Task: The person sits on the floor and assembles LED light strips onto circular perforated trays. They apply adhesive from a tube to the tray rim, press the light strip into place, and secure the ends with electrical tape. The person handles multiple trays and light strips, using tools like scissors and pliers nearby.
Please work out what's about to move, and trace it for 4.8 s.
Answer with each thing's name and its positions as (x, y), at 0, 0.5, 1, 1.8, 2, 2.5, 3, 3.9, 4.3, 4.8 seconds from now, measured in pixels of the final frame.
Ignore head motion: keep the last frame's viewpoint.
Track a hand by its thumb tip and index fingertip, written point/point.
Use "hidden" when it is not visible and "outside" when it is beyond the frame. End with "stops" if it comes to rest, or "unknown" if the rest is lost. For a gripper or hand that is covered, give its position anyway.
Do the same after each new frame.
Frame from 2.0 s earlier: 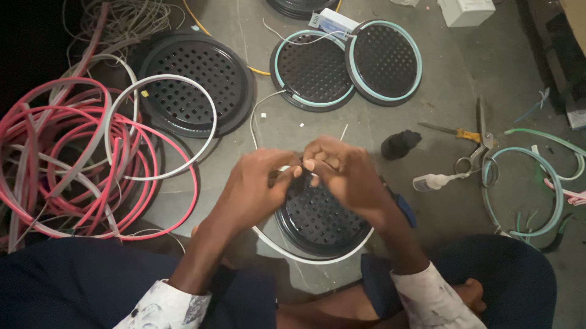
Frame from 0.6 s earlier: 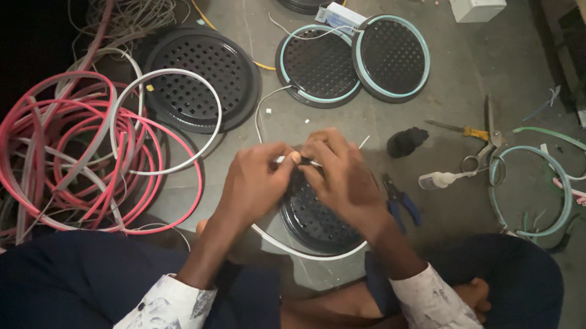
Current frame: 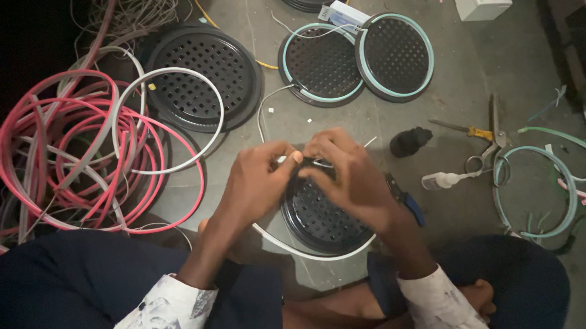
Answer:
black perforated round tray: (324, 212) (324, 212) (324, 212) (324, 212) (324, 212) (324, 212) (354, 200) (328, 199) (322, 200) (327, 191)
light blue LED strip with wire: (316, 258) (320, 257) (315, 256) (397, 105) (468, 114) (383, 233) (370, 238) (350, 245) stops
left hand: (295, 157)/(293, 158) (306, 165)/(303, 157) (285, 142)/(285, 142) (259, 117)/(276, 121) (339, 200)/(343, 189) (314, 193)/(303, 189) (312, 196)/(272, 178) (259, 191)/(260, 176) (273, 147)/(275, 131) (304, 147)/(311, 138)
right hand: (304, 173)/(309, 153) (313, 175)/(316, 167) (345, 133)/(338, 143) (421, 130)/(376, 118) (481, 111)/(440, 100) (390, 185)/(393, 183) (372, 175)/(385, 170) (371, 177)/(370, 166) (360, 178)/(358, 159) (361, 178)/(349, 151)

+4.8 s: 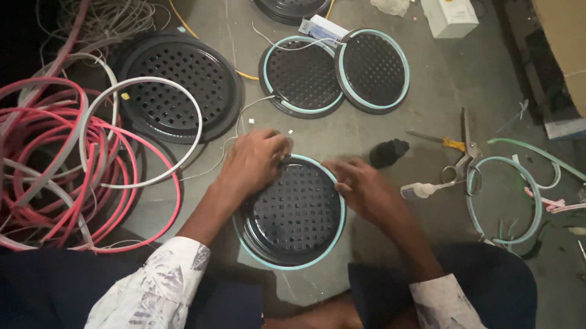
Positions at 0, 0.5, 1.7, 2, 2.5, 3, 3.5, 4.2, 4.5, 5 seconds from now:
black perforated round tray: (291, 212) (286, 213) (290, 210) (300, 209) (298, 209) (291, 204) (292, 206) (280, 210) stops
white glue bottle with nozzle: (419, 190) (419, 190) (419, 190) (418, 181) (399, 162) (406, 167) (387, 130) (353, 162) (360, 160) (351, 161)
left hand: (279, 158)/(285, 149) (278, 158)/(283, 155) (281, 155)/(287, 153) (290, 156)/(295, 149) (282, 161)/(291, 155) (282, 158)/(291, 151) (283, 157)/(294, 150) (276, 159)/(286, 154) stops
right hand: (336, 188)/(324, 161) (335, 190)/(325, 167) (382, 207)/(385, 202) (423, 194)/(438, 176) (384, 177)/(393, 165) (401, 175)/(410, 164) (377, 133)/(389, 125) (362, 176)/(357, 153) (373, 171)/(365, 151) (365, 172)/(357, 153)

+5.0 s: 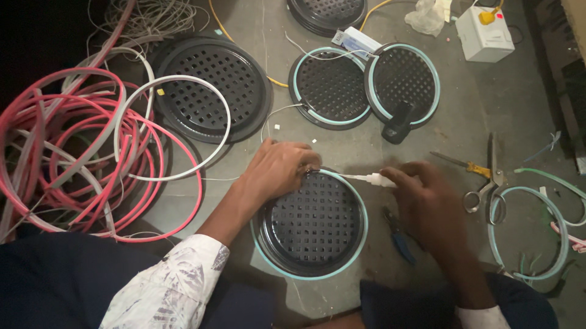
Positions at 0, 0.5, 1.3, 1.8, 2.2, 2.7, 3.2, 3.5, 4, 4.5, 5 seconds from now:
black perforated round tray: (311, 223) (310, 223) (310, 221) (312, 220) (310, 217) (309, 222) (308, 221) (307, 219) (330, 210) stops
light blue LED strip with wire: (348, 263) (348, 263) (349, 262) (349, 261) (347, 260) (346, 266) (346, 261) (346, 258) (373, 244) (372, 238) (378, 234)
white glue bottle with nozzle: (385, 180) (381, 180) (380, 179) (427, 176) stops
left hand: (303, 172)/(313, 169) (300, 173)/(312, 169) (300, 173)/(312, 169) (304, 171)/(314, 166) (316, 198)/(316, 163) (314, 203)/(319, 158) (315, 202)/(316, 160) (311, 200)/(310, 156) (307, 173)/(303, 156) (300, 161)/(299, 155) (300, 171)/(306, 153)
right hand: (393, 191)/(387, 171) (392, 193)/(384, 172) (394, 189)/(384, 173) (424, 187)/(428, 167) (428, 182)/(441, 170) (402, 210)/(409, 225) (348, 218)/(358, 210) (351, 213)/(360, 201) (382, 194)/(374, 172) (374, 199)/(371, 177) (379, 206)/(371, 178)

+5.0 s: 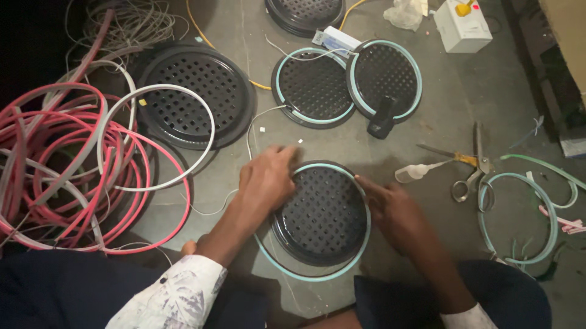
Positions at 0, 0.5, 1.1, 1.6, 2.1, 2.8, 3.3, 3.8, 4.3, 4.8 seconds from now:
light blue LED strip with wire: (368, 233) (368, 237) (368, 239) (368, 239) (368, 237) (368, 237) (369, 236) (368, 223) (377, 203) (373, 206)
white glue bottle with nozzle: (412, 173) (414, 172) (405, 158) (374, 173) (367, 172) (366, 172) (377, 172) (378, 184) (383, 163) (378, 177)
left hand: (287, 174)/(293, 156) (292, 176)/(303, 166) (290, 171)/(303, 165) (287, 173)/(302, 165) (287, 173)/(302, 166) (288, 173)/(302, 166) (286, 173)/(300, 166) (309, 215)/(299, 168) (297, 182)/(302, 165) (291, 173)/(301, 171)
right hand: (368, 205)/(359, 177) (419, 187)/(436, 175) (400, 167)/(403, 145) (389, 182)/(377, 162) (386, 186)/(367, 163) (387, 186)/(367, 162) (388, 183)/(381, 165) (373, 191)/(380, 178) (383, 171)/(383, 154) (391, 187)/(386, 166)

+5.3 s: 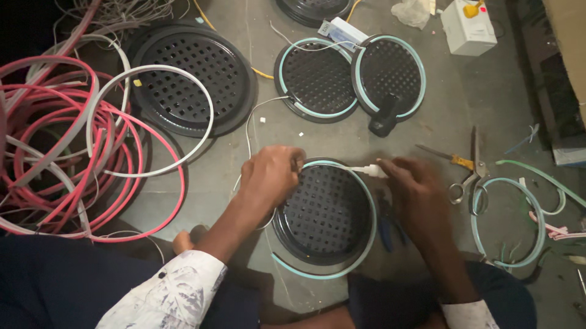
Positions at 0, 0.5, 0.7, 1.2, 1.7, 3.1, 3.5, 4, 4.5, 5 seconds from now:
black perforated round tray: (322, 211) (323, 210) (324, 210) (323, 210) (324, 211) (329, 199) (323, 206) stops
light blue LED strip with wire: (372, 201) (372, 200) (373, 200) (372, 200) (373, 201) (353, 158) (349, 165) stops
left hand: (290, 166)/(301, 165) (291, 165)/(300, 165) (291, 167)/(299, 164) (291, 164)/(301, 164) (293, 165)/(301, 162) (303, 195)/(283, 165) (286, 163)/(292, 158) (288, 168)/(299, 157) stops
right hand: (387, 184)/(382, 160) (393, 179)/(384, 159) (393, 179)/(385, 160) (394, 181)/(382, 160) (393, 181)/(382, 160) (377, 170)/(379, 159) (386, 174)/(388, 155) stops

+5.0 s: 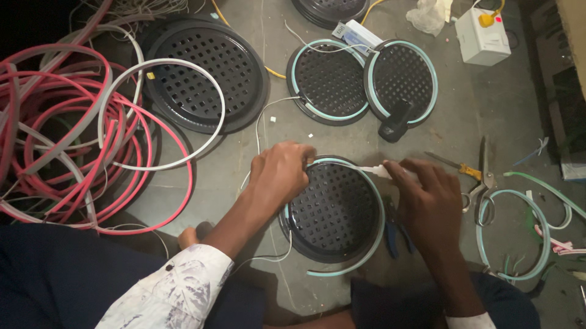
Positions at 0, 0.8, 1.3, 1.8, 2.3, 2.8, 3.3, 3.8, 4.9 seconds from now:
light blue LED strip with wire: (355, 167) (356, 167) (349, 163) (340, 162) stops
white glue bottle with nozzle: (384, 171) (396, 175) (387, 189) (386, 173) (395, 176) (396, 176) (389, 176) (389, 176) (425, 178)
left hand: (298, 167)/(309, 159) (298, 166)/(310, 158) (316, 194)/(307, 158) (303, 180)/(293, 168) (300, 167)/(310, 162) (301, 167)/(312, 162) (301, 167)/(311, 162) (302, 167)/(312, 162) (320, 187)/(309, 155)
right hand: (398, 181)/(389, 162) (403, 188)/(399, 167) (387, 196)/(389, 188) (386, 182)/(385, 171) (394, 185)/(395, 165) (403, 185)/(401, 165) (400, 187)/(395, 167) (401, 186)/(395, 167) (420, 185)/(436, 181)

